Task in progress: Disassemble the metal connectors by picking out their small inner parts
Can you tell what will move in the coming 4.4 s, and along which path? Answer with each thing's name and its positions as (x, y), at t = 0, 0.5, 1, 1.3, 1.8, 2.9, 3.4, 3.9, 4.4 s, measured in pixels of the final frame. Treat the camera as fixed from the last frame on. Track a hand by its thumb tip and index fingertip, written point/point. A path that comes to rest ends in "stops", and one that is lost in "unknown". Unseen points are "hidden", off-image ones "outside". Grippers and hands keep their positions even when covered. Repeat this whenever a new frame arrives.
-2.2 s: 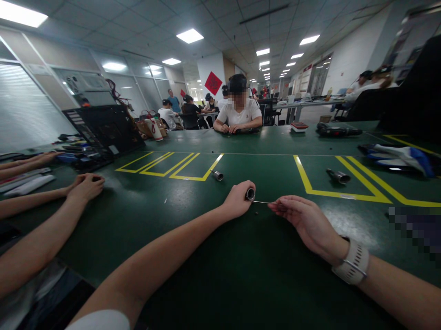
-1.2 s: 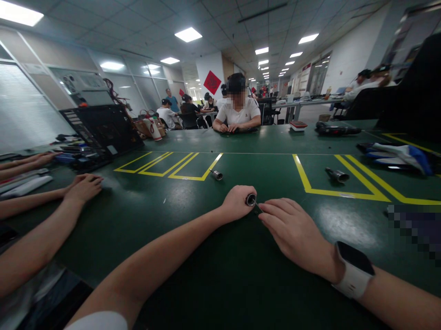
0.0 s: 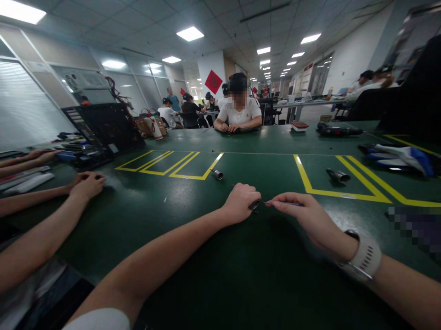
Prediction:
purple-handled screwdriver: (281, 204) (274, 202) (274, 203) (274, 202) (275, 202) (286, 195) (278, 199) (250, 181) (244, 186)
cylindrical metal connector: (253, 205) (251, 200) (252, 202) (252, 201) (251, 198) (252, 199) (257, 204) (247, 196) (239, 194)
left hand: (254, 202)/(255, 204) (255, 202)/(256, 203) (253, 202)/(255, 204) (254, 202)/(255, 204) (253, 198)/(254, 200) (258, 207)/(258, 201) (267, 216)/(263, 205) (240, 186)/(247, 183) (231, 175)/(236, 176)
right hand: (271, 205)/(266, 205) (277, 197)/(272, 199) (275, 198)/(272, 201) (277, 198)/(272, 200) (280, 196)/(277, 199) (287, 192)/(284, 194) (270, 199)/(267, 198) (242, 204)/(243, 194) (246, 204)/(239, 201)

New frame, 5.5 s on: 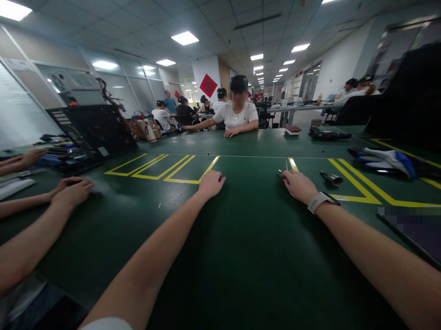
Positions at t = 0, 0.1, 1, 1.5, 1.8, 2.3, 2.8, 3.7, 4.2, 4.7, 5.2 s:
purple-handled screwdriver: (287, 167) (296, 165) (307, 166) (289, 186) (280, 191) (278, 209) (278, 203) (278, 205) (281, 205) (282, 204) (283, 208)
cylindrical metal connector: (282, 174) (290, 173) hidden hidden (307, 177) stops
cylindrical metal connector: hidden hidden (266, 223) (251, 205) (245, 196) (248, 201) (249, 204) (250, 204) (250, 206) (247, 198) (252, 204)
left hand: (224, 178)/(223, 180) (226, 179)/(223, 182) (276, 229)/(270, 219) (266, 203)/(256, 207) (256, 204)/(251, 195) (258, 207)/(252, 204) (258, 209)/(254, 207) (259, 211)/(255, 208) (253, 210)/(253, 207) (256, 205)/(251, 196) (262, 211)/(259, 204)
right hand: (280, 183)/(280, 178) (289, 181)/(290, 176) (298, 170)/(296, 167) (296, 164)/(305, 185) (287, 174)/(291, 192) (264, 199)/(266, 214) (271, 190)/(270, 204) (272, 191)/(271, 205) (276, 190)/(276, 203) (282, 188)/(283, 201) (269, 196)/(276, 214)

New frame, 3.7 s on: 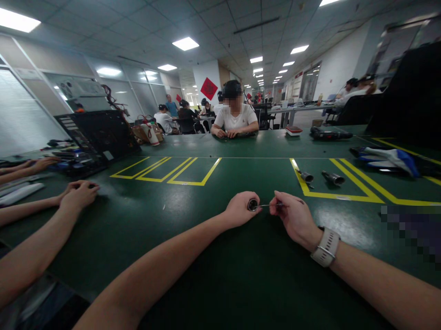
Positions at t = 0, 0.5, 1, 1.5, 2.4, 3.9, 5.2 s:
left hand: (261, 210)/(257, 208) (255, 211)/(256, 207) (259, 205)/(254, 196) (265, 211)/(261, 204) stops
right hand: (274, 191)/(273, 204) (278, 190)/(279, 202) (284, 188)/(285, 200) (271, 196)/(278, 213) (275, 186)/(275, 200) (279, 186)/(287, 199) (274, 184)/(277, 202)

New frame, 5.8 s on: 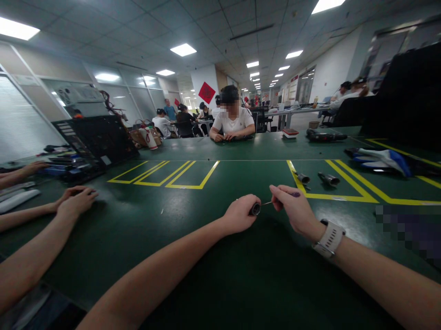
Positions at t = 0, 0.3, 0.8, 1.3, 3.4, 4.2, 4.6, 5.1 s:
purple-handled screwdriver: (280, 200) (282, 199) (283, 201) (284, 201) (269, 240) (289, 238) (277, 221) (305, 232)
cylindrical metal connector: (255, 210) (256, 209) (254, 207) (255, 210) (275, 256) (272, 264) (255, 235) (249, 219)
left hand: (255, 214)/(259, 208) (256, 214)/(259, 209) (254, 213)/(258, 206) (259, 217)/(260, 210) (296, 301)/(289, 289) (277, 281)/(271, 259) (262, 247)/(259, 226) (257, 232)/(251, 212)
right hand: (270, 187)/(273, 203) (273, 186)/(278, 199) (277, 186)/(284, 200) (274, 189)/(280, 201) (269, 269)/(257, 253) (277, 235)/(271, 236) (265, 218)/(260, 216) (285, 223)/(293, 245)

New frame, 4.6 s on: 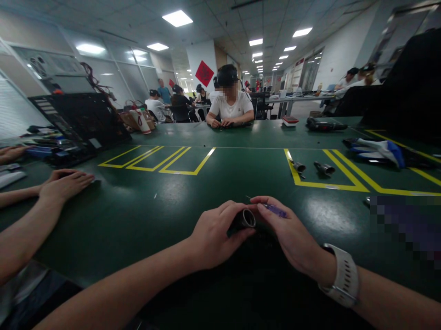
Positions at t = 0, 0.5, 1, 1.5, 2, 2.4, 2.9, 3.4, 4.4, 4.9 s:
purple-handled screwdriver: (268, 207) (294, 218) (291, 222) (295, 233) (279, 268) (278, 270) (297, 221) (291, 221) (281, 268) (289, 267)
cylindrical metal connector: (245, 220) (239, 205) (244, 214) (246, 220) (245, 230) (245, 230) (242, 226) (243, 224) (246, 230) (244, 232)
left hand: (251, 231)/(250, 211) (247, 217)/(242, 198) (249, 226)/(249, 202) (250, 230)/(251, 209) (249, 232)/(253, 219) (249, 232)/(254, 217) (248, 229)/(252, 216) (246, 229)/(250, 214) (251, 230)/(255, 219) (247, 229)/(254, 221)
right hand: (256, 204)/(251, 202) (275, 209)/(282, 230) (273, 217)/(279, 236) (279, 231)/(273, 242) (268, 268)/(254, 268) (268, 268)/(255, 270) (288, 212)/(288, 231) (274, 214)/(277, 231) (270, 266)/(257, 260) (274, 263)/(265, 266)

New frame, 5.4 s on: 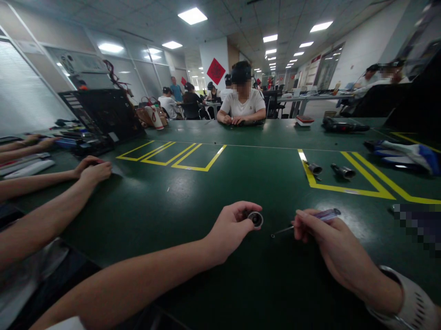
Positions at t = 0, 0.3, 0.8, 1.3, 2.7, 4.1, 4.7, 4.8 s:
purple-handled screwdriver: (309, 222) (304, 234) (306, 263) (297, 265) (295, 257) (290, 206) (312, 220) (316, 218)
cylindrical metal connector: (314, 169) (314, 169) (314, 169) (314, 169) (314, 169) (279, 207) (272, 238) (274, 247)
cylindrical metal connector: (255, 220) (256, 220) (261, 223) (263, 229) (231, 179) (220, 164) stops
left hand: (258, 225)/(263, 210) (260, 226)/(259, 209) (262, 229)/(262, 214) (261, 232)/(267, 219) (230, 182)/(234, 173) (236, 174)/(239, 163) (282, 252)/(278, 229) (285, 274)/(283, 241)
right hand: (295, 210)/(295, 225) (286, 229)/(288, 244) (294, 264)/(282, 260) (286, 263)/(277, 266) (285, 256)/(270, 247) (282, 217)/(274, 209) (300, 219)/(286, 209) (312, 211)/(295, 212)

